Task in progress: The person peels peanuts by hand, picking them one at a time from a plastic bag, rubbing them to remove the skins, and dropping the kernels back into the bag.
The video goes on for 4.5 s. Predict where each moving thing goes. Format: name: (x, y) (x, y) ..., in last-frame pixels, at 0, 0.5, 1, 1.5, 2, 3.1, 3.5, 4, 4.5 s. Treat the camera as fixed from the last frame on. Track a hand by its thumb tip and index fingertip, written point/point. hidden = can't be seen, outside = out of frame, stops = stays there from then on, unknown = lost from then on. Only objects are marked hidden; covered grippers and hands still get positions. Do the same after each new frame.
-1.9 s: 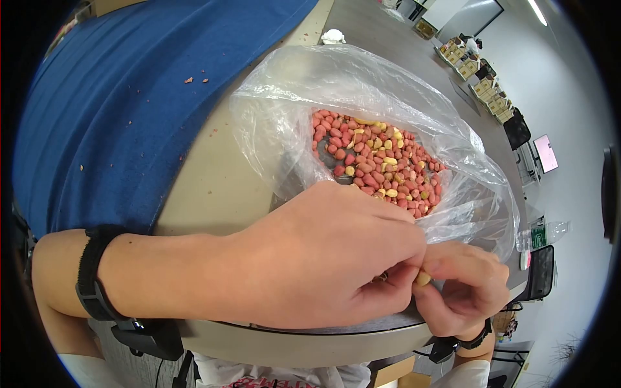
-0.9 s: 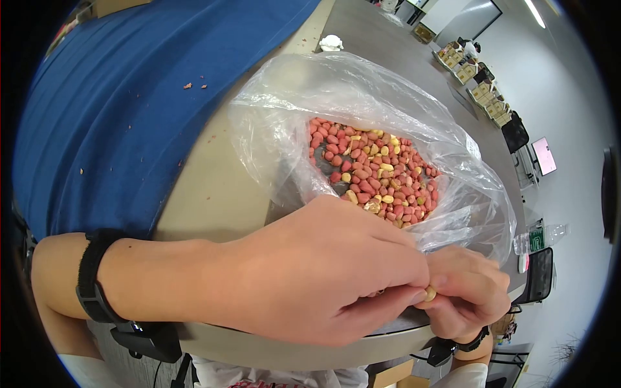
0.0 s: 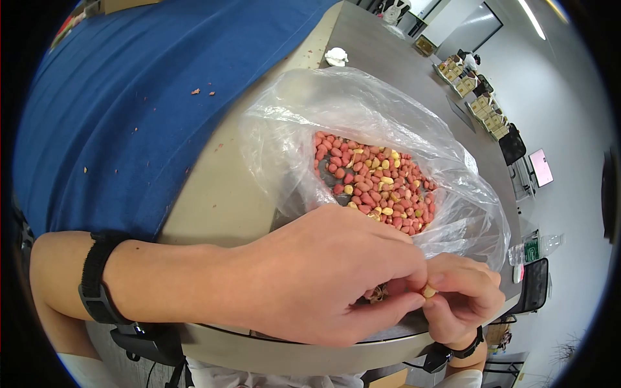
pale yellow peanut kernel: (429, 291) (424, 289) (418, 291) (417, 289) (412, 290) (412, 286) (416, 280) (409, 286) (410, 289)
left hand: (402, 293)/(415, 285) (405, 291)/(410, 281) (409, 289)/(399, 281) (407, 285)/(398, 275) (395, 287)/(402, 277) (402, 294)/(406, 279) (404, 292)/(408, 276) (396, 291)/(400, 278) (397, 295)/(403, 283)
right hand: (412, 294)/(427, 278) (418, 285)/(426, 274) (417, 291)/(435, 279) (418, 290)/(434, 281) (410, 288)/(420, 282) (410, 282)/(420, 277) (411, 277)/(423, 270) (412, 283)/(421, 276) (408, 284)/(418, 277)

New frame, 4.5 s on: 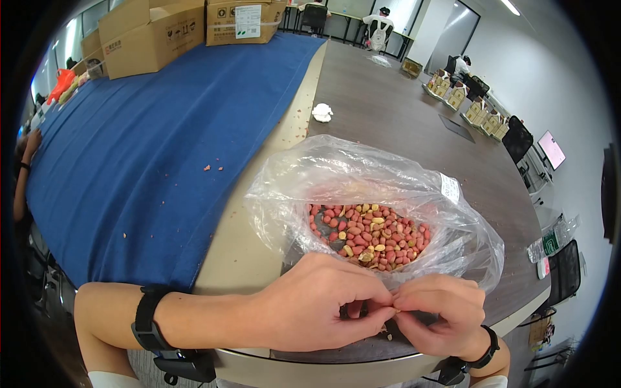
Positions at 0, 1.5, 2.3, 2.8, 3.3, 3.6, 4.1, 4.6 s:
left hand: (383, 315)/(387, 305) (380, 313)/(383, 307) (382, 313)/(383, 306) (383, 312)/(379, 304) (377, 312)/(373, 302) (376, 309)/(370, 303) (374, 300)/(373, 296) (385, 303)/(394, 294)

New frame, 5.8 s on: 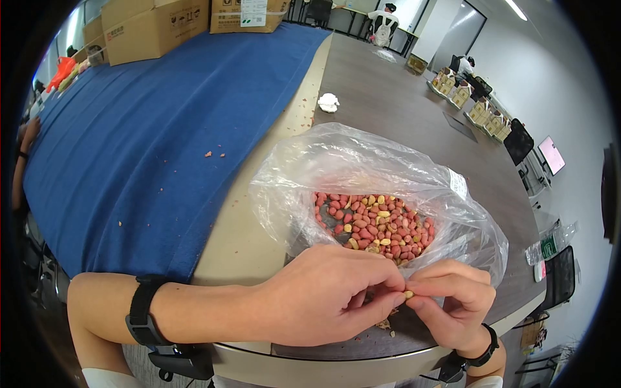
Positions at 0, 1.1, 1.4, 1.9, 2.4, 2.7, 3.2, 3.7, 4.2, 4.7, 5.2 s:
pale yellow peanut kernel: (408, 294) (406, 303) (410, 301) (408, 307) (409, 305) (406, 308) (413, 301) stops
left hand: (388, 300)/(393, 291) (389, 304)/(395, 298) (393, 309)/(398, 300) (389, 308)/(394, 303) (392, 309)/(398, 300) (388, 306)/(394, 298) (385, 297)/(395, 287) (389, 304)/(393, 299) (387, 307)/(394, 298) stops

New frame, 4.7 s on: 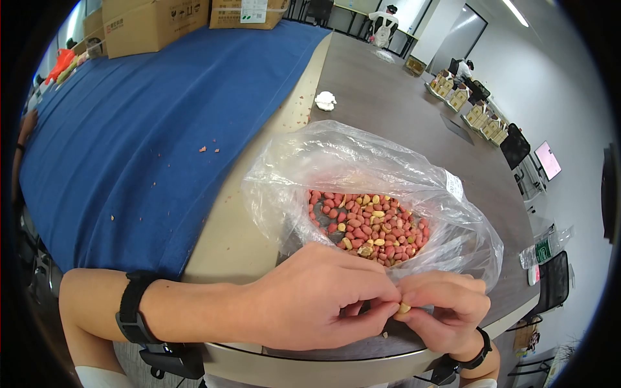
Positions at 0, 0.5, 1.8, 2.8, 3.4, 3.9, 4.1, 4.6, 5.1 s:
pale yellow peanut kernel: (404, 308) (405, 306) (398, 306) (400, 300) (395, 301) stops
left hand: (385, 308)/(391, 302) (389, 311)/(393, 298) (387, 312)/(391, 296) (382, 302)/(394, 290) (375, 304)/(386, 294) (368, 307)/(381, 299) (371, 307)/(383, 297) (362, 314)/(375, 301) (368, 304)/(379, 296)
right hand: (397, 310)/(404, 294) (405, 302)/(407, 297) (405, 307)/(404, 295) (395, 300)/(400, 294) (396, 306)/(395, 297) (394, 312)/(393, 304) (394, 307)/(397, 301) (389, 313)/(389, 306) (395, 308)/(394, 300)

